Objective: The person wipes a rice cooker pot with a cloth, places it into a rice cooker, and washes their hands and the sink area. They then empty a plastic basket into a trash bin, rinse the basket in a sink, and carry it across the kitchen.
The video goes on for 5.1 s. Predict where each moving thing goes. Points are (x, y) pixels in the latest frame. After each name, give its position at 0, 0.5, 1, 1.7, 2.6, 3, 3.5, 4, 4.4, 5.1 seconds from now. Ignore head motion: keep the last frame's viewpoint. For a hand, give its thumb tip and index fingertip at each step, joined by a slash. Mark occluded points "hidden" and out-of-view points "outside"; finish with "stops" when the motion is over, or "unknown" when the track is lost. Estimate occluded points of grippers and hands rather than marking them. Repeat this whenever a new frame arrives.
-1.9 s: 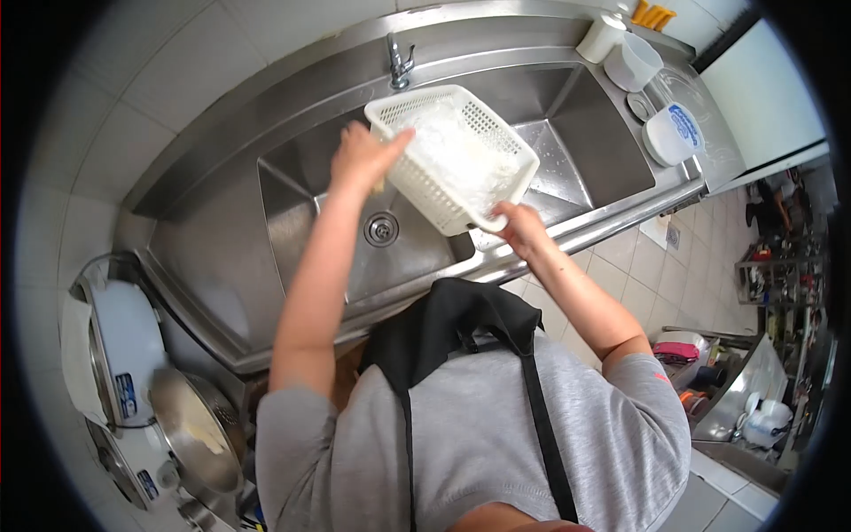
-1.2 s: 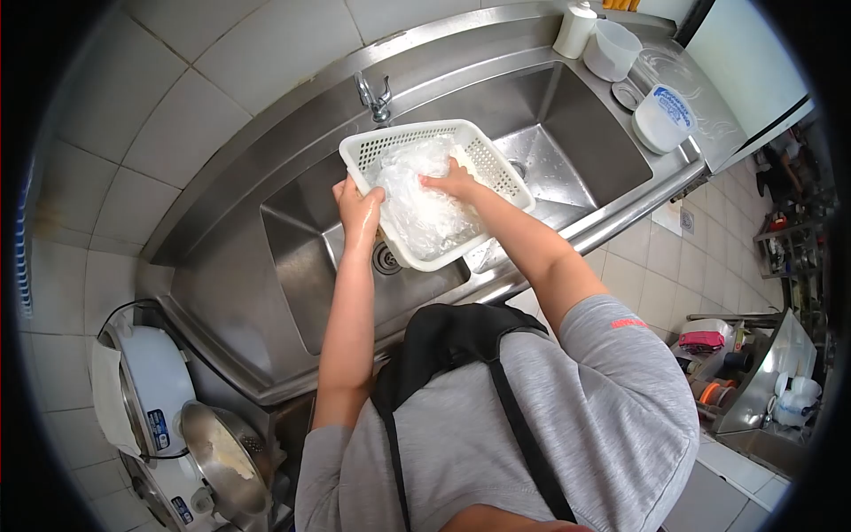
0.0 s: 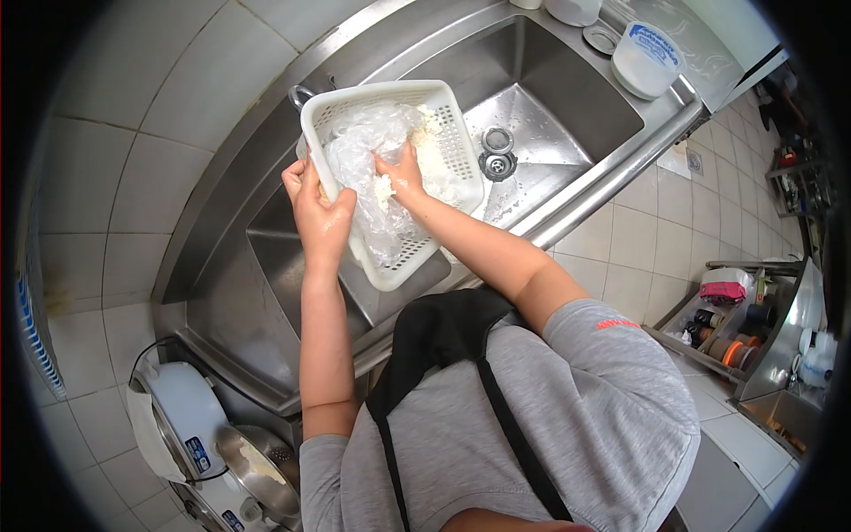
white perforated plastic basket: (392, 176) (407, 168) (417, 169) (420, 170) (377, 195) (384, 192) (387, 193) (377, 200) stops
crumpled clear plastic with white food scraps: (376, 173) (381, 170) (387, 163) (390, 159) (378, 197) (376, 197) (380, 199) (394, 179) (393, 182) (397, 169)
left hand: (344, 191)/(327, 149) (355, 191)/(340, 147) (364, 189)/(352, 141) (363, 185)/(351, 134) (310, 228)/(298, 203) (315, 217)/(305, 192) (316, 216)/(311, 194) (312, 231)/(301, 209) (306, 220)/(301, 202) (312, 237)/(311, 221)
right hand: (368, 159)/(404, 135) (373, 158)/(407, 136) (377, 155)/(410, 133) (379, 153)/(407, 133) (426, 180)/(451, 168) (381, 197)/(400, 197) (349, 225)/(335, 184) (394, 195)/(365, 176) (408, 120)/(402, 111) (463, 128)/(474, 123)

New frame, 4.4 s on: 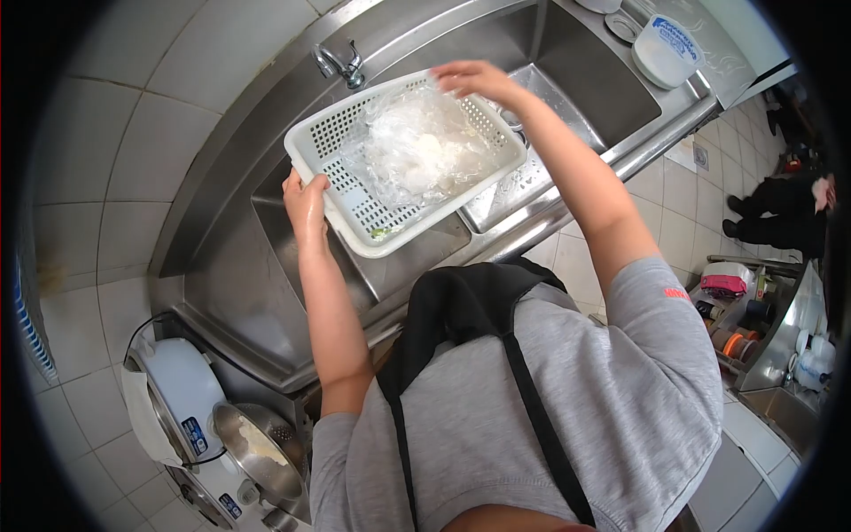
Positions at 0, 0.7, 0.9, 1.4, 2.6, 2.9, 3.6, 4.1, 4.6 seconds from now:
white perforated plastic basket: (404, 160) (404, 156) (405, 152) (410, 157) (664, 236) (710, 260) (753, 249) (788, 209) (808, 205)
yellow cloth: hidden hidden (347, 247) (390, 240) (291, 338) (291, 338) hidden hidden hidden
crumpled clear plastic with white food scraps: (418, 145) (424, 131) (417, 121) (419, 139) (673, 224) (717, 258) (755, 248) (789, 210) (809, 208)
left hand: (323, 181)/(317, 162) (331, 197)/(329, 182) (342, 219)/(351, 206) (371, 217)/(385, 209) (361, 289)/(336, 282) (620, 228)/(620, 206) (803, 227)/(809, 212) (814, 198)/(814, 177) unknown
right hand: (442, 81)/(432, 74) (491, 97)/(500, 94) (476, 64)/(489, 62) (469, 172)/(470, 158) (704, 304)/(691, 274) (718, 311)/(711, 292) (755, 281)/(751, 272) (790, 234)/(785, 228) (809, 225)/(804, 221)

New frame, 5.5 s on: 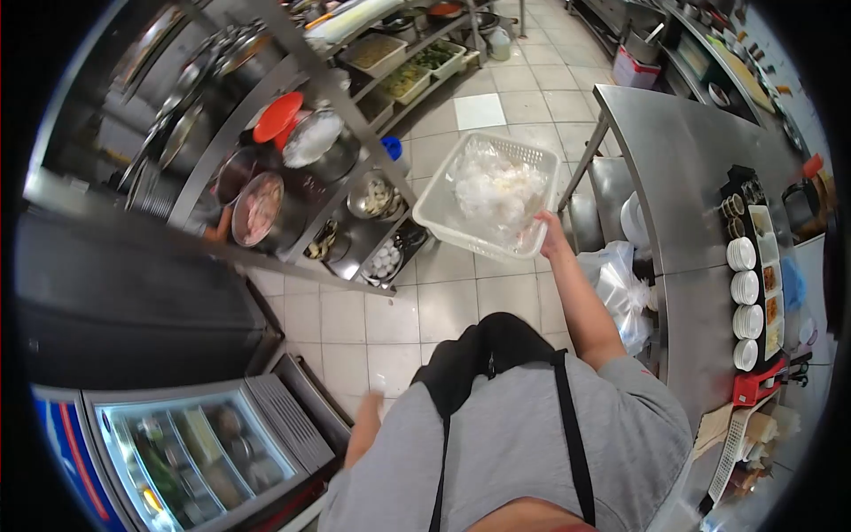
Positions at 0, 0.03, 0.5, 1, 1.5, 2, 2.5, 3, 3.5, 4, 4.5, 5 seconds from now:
white perforated plastic basket: (489, 196) (492, 184) (514, 69) (541, 13) outside outside outside outside outside outside outside outside
crumpled clear plastic with white food scraps: (499, 190) (500, 178) (518, 86) (544, 28) outside outside outside outside outside stops
left hand: (391, 383)/(388, 384) (388, 360)/(384, 360) (457, 139)/(453, 146) (426, 91)/(421, 92) outside outside outside outside outside outside outside outside
right hand: (536, 217)/(527, 209) (539, 207)/(530, 199) (548, 83)/(544, 85) (566, 23)/(562, 26) outside outside outside outside outside outside outside outside

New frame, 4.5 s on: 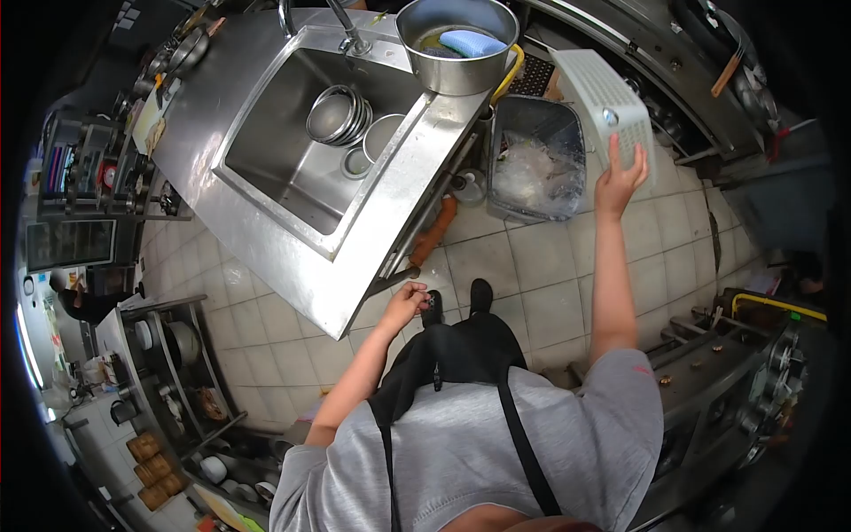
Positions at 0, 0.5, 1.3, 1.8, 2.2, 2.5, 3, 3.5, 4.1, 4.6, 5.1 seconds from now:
white perforated plastic basket: (605, 113) (574, 154) (502, 156) (223, 202) (187, 228) (161, 238) (278, 159) (322, 143) (314, 139) (312, 137) (320, 128)
left hand: (423, 292)/(426, 287) (438, 285)/(444, 278) (325, 240)/(326, 225) (260, 127)/(252, 131) (298, 155)/(295, 153) (294, 182)/(291, 180) (272, 224)/(256, 207) (272, 162)/(257, 142) (263, 168)/(264, 142) (262, 155)/(266, 131) (275, 122)/(280, 102)
right hand: (609, 170)/(607, 137) (601, 204)/(602, 168) (736, 238)/(764, 164) (360, 208)/(327, 66) (296, 232)/(209, 130) (254, 199)/(134, 203) (273, 142)/(242, 157) (300, 86)/(313, 83) (346, 62)/(346, 63) (352, 71)/(359, 72) (288, 71)/(292, 76)

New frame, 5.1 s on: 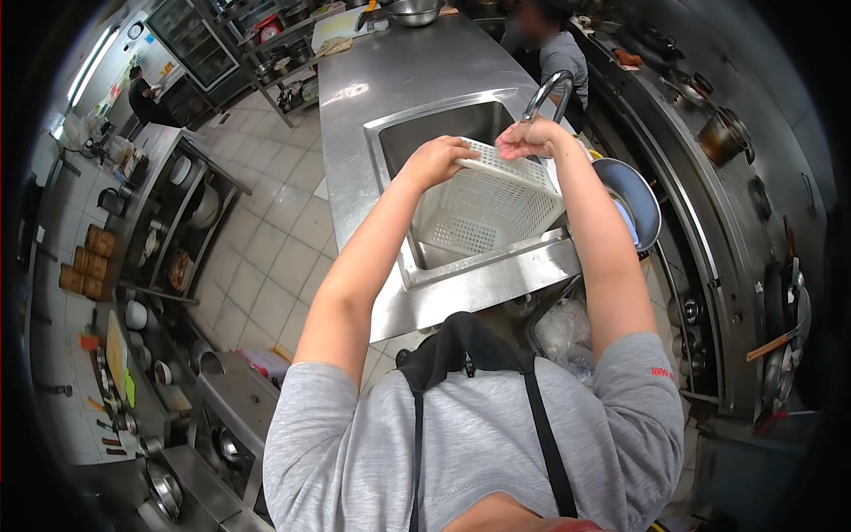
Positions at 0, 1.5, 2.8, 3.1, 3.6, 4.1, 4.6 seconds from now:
white perforated plastic basket: (488, 199) (468, 203) (468, 188) (459, 188) (454, 180) (461, 199) (489, 209)
left hand: (463, 163)/(479, 154) (427, 165)/(437, 152) (421, 153)/(423, 142) (414, 154)/(427, 139) (398, 154)/(399, 139) (423, 161)/(425, 150) (466, 174)/(479, 165)
right hand: (501, 135)/(499, 139) (498, 134)/(496, 133) (497, 143)/(497, 141) (496, 156)/(498, 158) (496, 173)/(495, 173) (499, 150)/(495, 154) (488, 138)/(482, 140)

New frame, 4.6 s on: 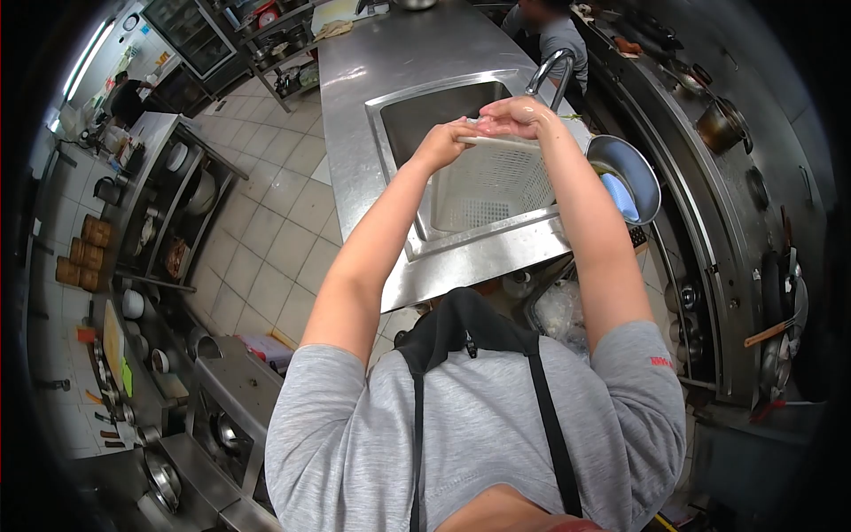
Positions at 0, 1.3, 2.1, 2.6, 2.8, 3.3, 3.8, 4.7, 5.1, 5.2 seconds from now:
white perforated plastic basket: (492, 180) (459, 146) (451, 182) (404, 147) (407, 146) (383, 103) (401, 67) (321, 50) (260, 41) (253, 43)
left hand: (469, 145)/(482, 136) (392, 147)/(409, 129) (331, 235)/(310, 211) (267, 330)/(266, 326) (270, 325)/(271, 324) (248, 310)/(249, 312) (237, 319)/(240, 327) (216, 182)/(216, 187) (221, 157)/(222, 157) (221, 135)/(222, 137)
right hand: (491, 110)/(485, 114) (531, 131)/(526, 125) (530, 162)/(517, 138) (484, 153)/(478, 123) (474, 154)/(462, 121) (439, 114)/(432, 81) (423, 83)/(431, 62) (303, 51)/(311, 21) (242, 35)/(246, 27) (246, 37)/(249, 28)

